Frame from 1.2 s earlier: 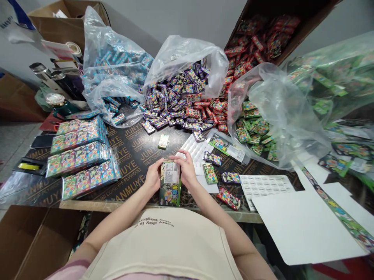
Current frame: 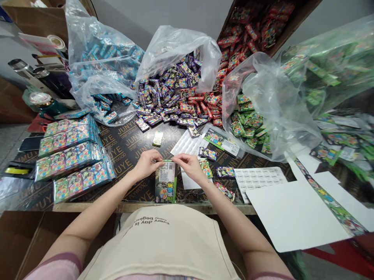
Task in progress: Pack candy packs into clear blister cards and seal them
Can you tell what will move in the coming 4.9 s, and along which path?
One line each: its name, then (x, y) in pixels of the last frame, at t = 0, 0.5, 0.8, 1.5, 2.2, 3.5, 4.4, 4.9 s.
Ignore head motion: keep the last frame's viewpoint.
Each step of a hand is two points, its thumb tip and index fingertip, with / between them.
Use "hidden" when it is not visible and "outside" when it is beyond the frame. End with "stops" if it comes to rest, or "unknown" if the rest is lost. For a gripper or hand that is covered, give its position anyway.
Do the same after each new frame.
white sticker backing sheet: (192, 177) (192, 177) (192, 177) (193, 178) (195, 179) (197, 183) (193, 182) (193, 182)
green candy pack: (205, 169) (205, 169) (205, 169) (205, 169) (205, 169) (208, 178) (200, 181) (200, 181)
right hand: (174, 158)/(173, 162) (183, 160)/(184, 160) (182, 163)/(183, 162) (182, 164)/(181, 163) (186, 165)/(183, 167) (186, 170)/(186, 171) (186, 167)/(185, 170) (166, 160)/(170, 159)

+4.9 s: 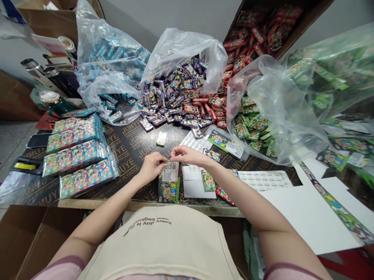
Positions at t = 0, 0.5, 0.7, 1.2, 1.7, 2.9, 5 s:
clear blister card with green and black insert: (169, 182) (168, 183) (169, 183) (164, 151) (169, 180) (165, 183) hidden
left hand: (167, 163)/(168, 163) (170, 162)/(167, 165) (171, 163)/(167, 164) (146, 147)/(144, 146) (167, 169)/(171, 158) (163, 167)/(169, 167) unknown
right hand: (171, 159)/(175, 159) (170, 162)/(174, 161) (170, 162)/(171, 156) (185, 149)/(185, 143) (180, 161)/(179, 152) (188, 163)/(187, 164) (225, 149)/(227, 142)

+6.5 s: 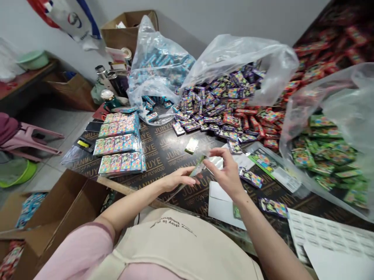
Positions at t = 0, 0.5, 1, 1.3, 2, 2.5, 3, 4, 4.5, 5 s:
clear blister card with green and black insert: (198, 167) (187, 181) (196, 175) (199, 166) (197, 191) (198, 193) (197, 191) (174, 167) (174, 167) (175, 172)
blue candy pack: hidden hidden hidden hidden (159, 116) (159, 116) (159, 116) (153, 112) (189, 151) (215, 164)
left hand: (195, 182)/(203, 172) (192, 176)/(197, 171) (191, 162)/(184, 170) (191, 171)/(189, 169) (192, 168)/(195, 174) (196, 178)/(195, 175) (194, 181)/(193, 183) (188, 175)/(188, 159) (192, 160)/(188, 163) (189, 187)/(193, 163)
right hand: (203, 161)/(207, 156) (195, 171)/(194, 157) (196, 165)/(194, 162) (196, 180)/(196, 171) (209, 174)/(205, 172) (208, 179)/(205, 175) (212, 185)/(206, 182) (161, 120)/(158, 115) (192, 152)/(192, 147) (206, 174)/(212, 158)

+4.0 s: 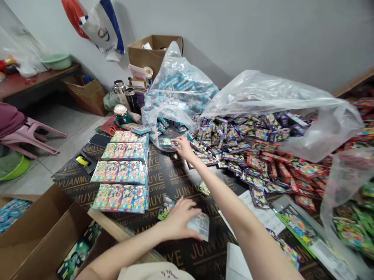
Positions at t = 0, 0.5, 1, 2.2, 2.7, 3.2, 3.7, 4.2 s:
clear blister card with green and black insert: (184, 218) (187, 228) (185, 225) (191, 233) (191, 237) (186, 227) stops
blue candy pack: (168, 143) (228, 246) (260, 263) hidden hidden hidden hidden hidden
purple candy pack: hidden hidden hidden (211, 165) (216, 228) (228, 248) hidden hidden
left hand: (203, 237)/(202, 209) (214, 225)/(206, 225) (201, 252)/(208, 216) (201, 256)/(209, 221) (224, 229)/(221, 226) (193, 249)/(209, 218) (196, 242)/(209, 212) (195, 240)/(210, 218)
right hand: (173, 148)/(170, 142) (215, 215)/(213, 201) (227, 242)/(237, 220) (205, 166)/(215, 154) (209, 247)/(216, 211) (227, 262)/(233, 235) (236, 247)/(242, 222) (304, 182)/(304, 176)

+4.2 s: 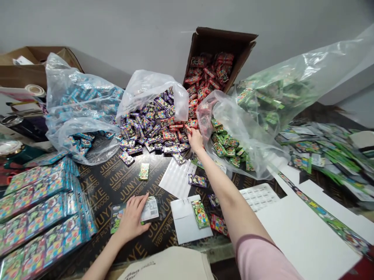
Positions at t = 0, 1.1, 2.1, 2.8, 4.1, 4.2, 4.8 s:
clear blister card with green and black insert: (135, 213) (126, 223) (133, 214) (134, 210) (129, 225) (129, 225) (132, 218)
red candy pack: (189, 129) (148, 208) (165, 199) hidden hidden hidden hidden
red candy pack: (192, 124) (158, 185) stops
green candy pack: (144, 171) (144, 171) (144, 171) (144, 171) (149, 208) (145, 199) (164, 201)
left hand: (145, 220)/(148, 195) (145, 207)/(149, 194) (150, 224)/(148, 195) (142, 221)/(136, 188) (148, 221)/(149, 214) (148, 209)/(147, 205) (143, 230)/(146, 196)
right hand: (189, 134)/(189, 131) (151, 222)/(146, 194) (165, 212)/(164, 190) (155, 201)/(154, 184) (156, 204)/(153, 184) (152, 207)/(152, 181) (162, 220)/(160, 194)

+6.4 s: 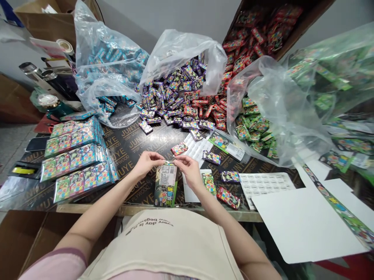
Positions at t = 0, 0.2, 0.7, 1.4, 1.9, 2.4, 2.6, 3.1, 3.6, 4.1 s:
clear blister card with green and black insert: (166, 184) (166, 184) (168, 185) (168, 185) (165, 185) (165, 186) (165, 184) (153, 176) (152, 175) (165, 184)
left hand: (166, 162)/(165, 160) (165, 164)/(165, 164) (166, 165)/(173, 167) (166, 166)/(172, 167) (164, 167)/(164, 169) (170, 168)/(165, 169) (166, 167)/(163, 166) (158, 189)/(168, 176) (167, 178)/(172, 167) (168, 169)/(167, 165)
right hand: (174, 161)/(175, 159) (173, 162)/(174, 164) (201, 167)/(198, 165) (202, 164)/(203, 166) (167, 163)/(167, 153) (167, 165)/(168, 154) (180, 155)/(179, 150) (195, 171)/(195, 171) (197, 169)/(197, 168) (174, 163)/(176, 155)

